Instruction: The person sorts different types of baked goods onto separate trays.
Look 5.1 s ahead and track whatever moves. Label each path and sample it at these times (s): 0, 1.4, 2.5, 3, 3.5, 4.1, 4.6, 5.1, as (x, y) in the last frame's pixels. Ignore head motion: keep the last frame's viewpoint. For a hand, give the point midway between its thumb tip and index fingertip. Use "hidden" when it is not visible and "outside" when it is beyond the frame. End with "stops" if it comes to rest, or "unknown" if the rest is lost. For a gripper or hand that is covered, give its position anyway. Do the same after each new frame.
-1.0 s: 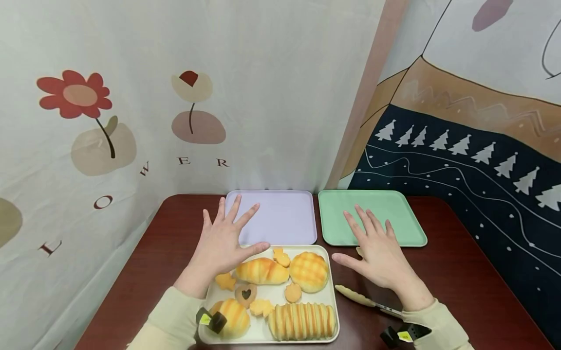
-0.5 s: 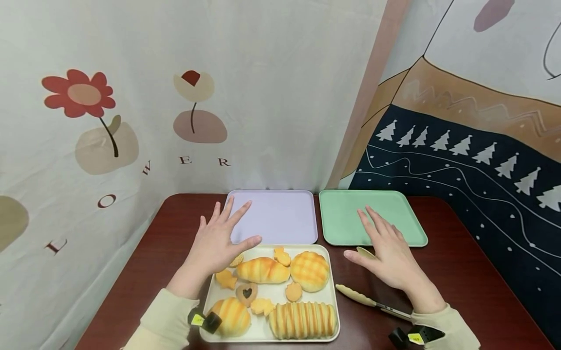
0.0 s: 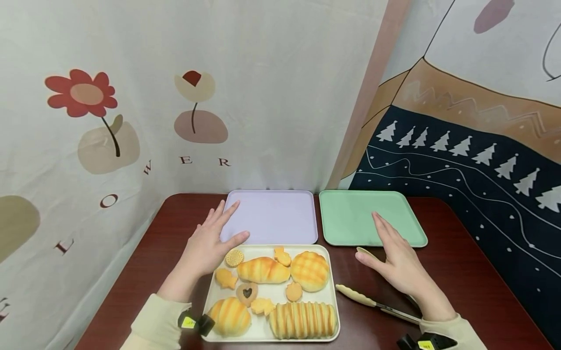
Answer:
metal tongs with cream tips: (386, 299) (386, 299) (386, 299) (389, 291) (389, 291) (389, 291) (390, 284) (388, 276)
left hand: (235, 219) (210, 223) (207, 240) (210, 254) (210, 259) stops
right hand: (358, 233) (385, 248) (386, 281) (385, 292) (382, 296) (382, 296) (388, 291) (387, 285)

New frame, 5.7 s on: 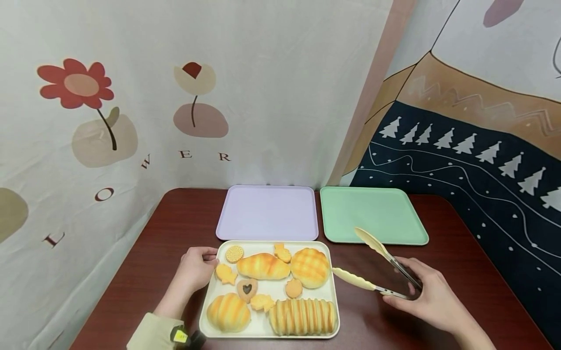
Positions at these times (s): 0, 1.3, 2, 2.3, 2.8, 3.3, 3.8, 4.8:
metal tongs with cream tips: (387, 275) (358, 276) (350, 276) (350, 276) (351, 273) (352, 268) (349, 256) (337, 238)
round crosshatched bun: (310, 267) (310, 267) (310, 267) (310, 267) (311, 264) (310, 257) (307, 246) (300, 229)
right hand: (380, 278) (351, 279) (344, 279) (344, 279) (345, 278) (345, 271) (343, 261) (332, 242)

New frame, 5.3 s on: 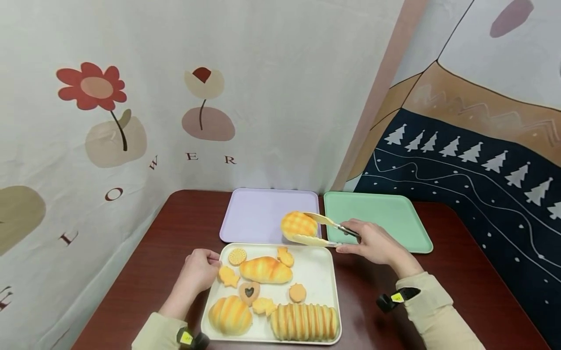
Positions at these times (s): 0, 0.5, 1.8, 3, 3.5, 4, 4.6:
metal tongs with cream tips: (335, 235) (333, 234) (332, 234) (333, 233) (335, 231) (341, 233) (350, 244)
right hand: (330, 238) (327, 235) (327, 236) (328, 234) (329, 232) (334, 233) (345, 246)

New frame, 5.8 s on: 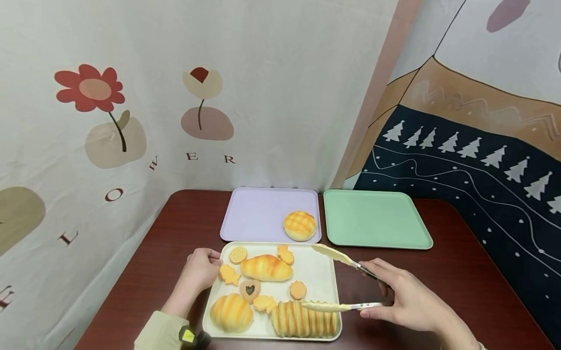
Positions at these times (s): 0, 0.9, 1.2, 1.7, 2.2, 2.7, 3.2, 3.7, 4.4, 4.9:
metal tongs with cream tips: (355, 286) (351, 312) (353, 315) (353, 317) (353, 318) (354, 315) (356, 310) (357, 301) (353, 280) (348, 263)
long ridged bread loaf: (304, 320) (304, 320) (304, 320) (304, 320) (305, 318) (306, 315) (307, 310) (306, 299) (303, 278) (299, 259)
right hand: (351, 290) (347, 313) (347, 316) (348, 320) (348, 322) (350, 320) (352, 314) (354, 305) (350, 284) (344, 267)

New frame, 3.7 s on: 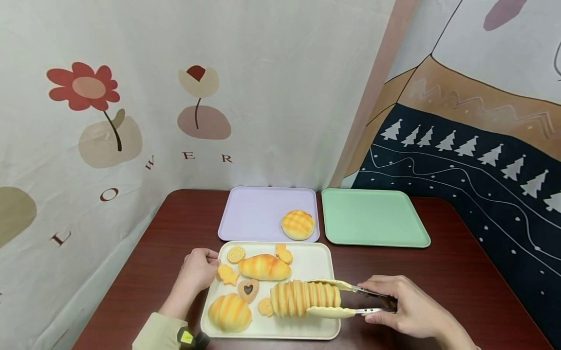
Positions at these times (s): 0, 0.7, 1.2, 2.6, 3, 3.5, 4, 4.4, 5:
metal tongs with cream tips: (356, 300) (352, 279) (347, 262) (335, 222) (334, 212) (333, 206) (328, 201) (327, 199) (323, 199)
long ridged bread loaf: (305, 298) (302, 278) (297, 259) (295, 215) (295, 204) (296, 199) (293, 197) stops
right hand: (353, 304) (349, 284) (342, 267) (332, 226) (332, 216) (330, 207) (325, 204) (324, 200) (321, 200)

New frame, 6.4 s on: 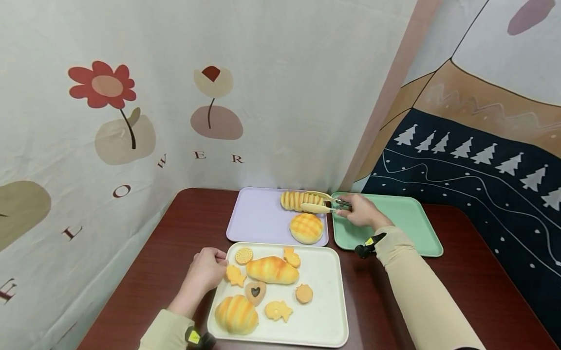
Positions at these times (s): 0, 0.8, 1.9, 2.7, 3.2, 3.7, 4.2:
metal tongs with cream tips: (332, 204) (336, 204) (336, 207) (330, 226) (320, 243) (310, 262) (297, 287)
right hand: (329, 207) (333, 205) (329, 211) (325, 229) (316, 245) (307, 263) (295, 291)

